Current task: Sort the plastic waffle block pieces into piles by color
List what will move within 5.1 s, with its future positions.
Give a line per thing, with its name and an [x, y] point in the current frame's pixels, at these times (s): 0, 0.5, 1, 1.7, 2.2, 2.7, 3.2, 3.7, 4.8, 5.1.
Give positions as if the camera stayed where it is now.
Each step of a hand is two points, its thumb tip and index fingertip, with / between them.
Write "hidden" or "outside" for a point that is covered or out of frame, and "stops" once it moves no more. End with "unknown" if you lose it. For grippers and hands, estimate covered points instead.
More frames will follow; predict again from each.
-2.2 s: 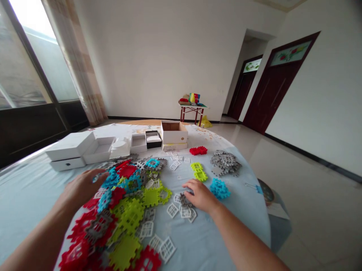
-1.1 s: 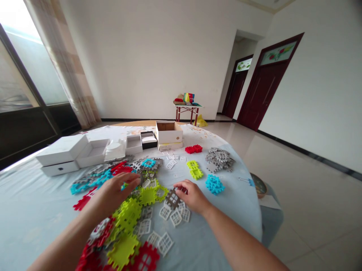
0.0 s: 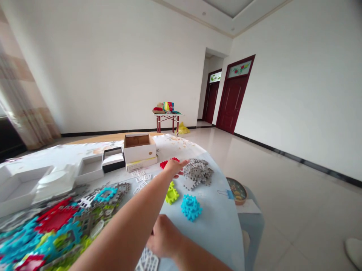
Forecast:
heap of mixed-color waffle blocks: [65, 230] [65, 230] [65, 230] [65, 230] outside outside outside stops
white window piece: hidden hidden hidden hidden hidden hidden [143, 262] [140, 196] hidden hidden
left hand: [190, 160]/[185, 168] [116, 188]/[115, 190] [80, 221]/[81, 219] [28, 231]/[28, 232] outside outside outside outside outside outside
right hand: [145, 234]/[141, 239] [141, 237]/[135, 238] [139, 240]/[135, 239] [138, 243]/[134, 242] unknown

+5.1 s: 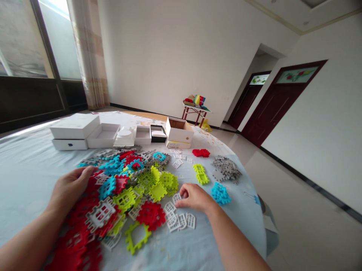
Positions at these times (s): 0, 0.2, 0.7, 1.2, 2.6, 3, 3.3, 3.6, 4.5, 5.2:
white window piece: [177, 199] [178, 196] [184, 158] hidden hidden hidden hidden hidden hidden hidden
white window piece: [170, 209] [170, 209] [170, 209] [170, 209] [170, 209] [168, 210] [180, 181] [181, 160] hidden hidden
white window piece: [172, 219] [172, 219] [172, 219] [172, 219] [172, 219] [172, 219] [172, 219] [172, 219] [170, 225] [183, 159]
right hand: [177, 207]/[181, 197] [179, 201]/[183, 197] [185, 160]/[187, 157] [159, 153]/[163, 151] [169, 190]/[172, 189] [169, 216]/[170, 205] [181, 179]/[184, 178] [184, 161]/[186, 162] [172, 239]/[170, 219] [184, 163]/[185, 161]

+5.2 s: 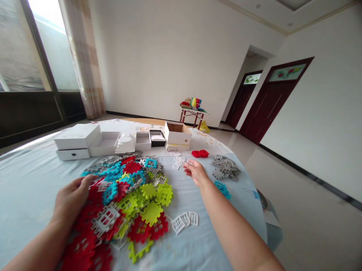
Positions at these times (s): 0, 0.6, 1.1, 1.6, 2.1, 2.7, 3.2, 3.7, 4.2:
white window piece: [178, 224] [178, 225] [180, 200] [182, 163] hidden hidden hidden hidden hidden
white window piece: [185, 219] [185, 219] [185, 219] [185, 219] [185, 221] [180, 189] hidden hidden hidden
white window piece: [193, 218] [193, 218] [193, 218] [193, 218] [193, 218] [193, 218] [193, 218] [191, 218] [178, 178]
right hand: [184, 165]/[185, 162] [179, 231]/[177, 214] [181, 200]/[183, 198] [185, 167]/[186, 165] [184, 218]/[182, 208] [181, 192]/[181, 189] [183, 175]/[183, 172] [192, 227]/[190, 214] [179, 176]/[181, 174]

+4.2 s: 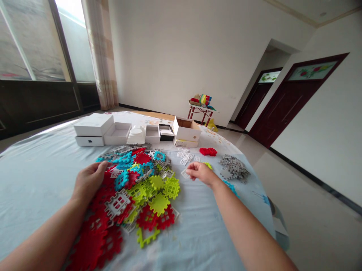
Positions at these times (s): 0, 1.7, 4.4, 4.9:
green waffle block with opening: [172, 187] [188, 182] hidden hidden
solid green waffle block: hidden [174, 185] [209, 169] [208, 168]
right hand: [187, 171]/[189, 168] [185, 188]/[189, 173] [206, 174]/[209, 166] [210, 168]/[211, 164]

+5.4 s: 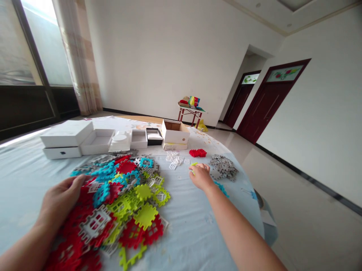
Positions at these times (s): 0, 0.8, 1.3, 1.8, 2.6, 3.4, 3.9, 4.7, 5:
green waffle frame: [161, 196] [171, 188] [174, 188] [187, 171] stops
white window piece: hidden [159, 198] [159, 198] [159, 198] [159, 198] [167, 183] [174, 163] hidden hidden
green waffle frame: hidden [158, 182] [158, 182] [158, 182] [158, 182] [158, 182] [158, 182] [165, 180] [169, 190]
right hand: [190, 173]/[188, 170] [176, 183]/[171, 185] [172, 195]/[172, 180] [185, 173]/[188, 164] [165, 196]/[163, 187] [169, 185]/[170, 185] [172, 167]/[173, 164] [170, 187]/[166, 169] [176, 197]/[170, 181]

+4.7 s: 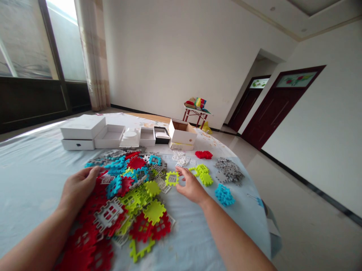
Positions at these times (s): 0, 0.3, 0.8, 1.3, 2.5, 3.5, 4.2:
green waffle frame: [173, 178] [176, 188] [188, 175] [194, 170] [192, 166] [196, 171] hidden
white window piece: [173, 179] [169, 180] [169, 180] [169, 180] [169, 180] [170, 179] [179, 166]
right hand: [178, 186]/[175, 167] [183, 196]/[178, 180] [191, 183]/[187, 169] [197, 174]/[190, 163] [189, 164]/[185, 160] [172, 184]/[168, 175] [179, 169]/[177, 167]

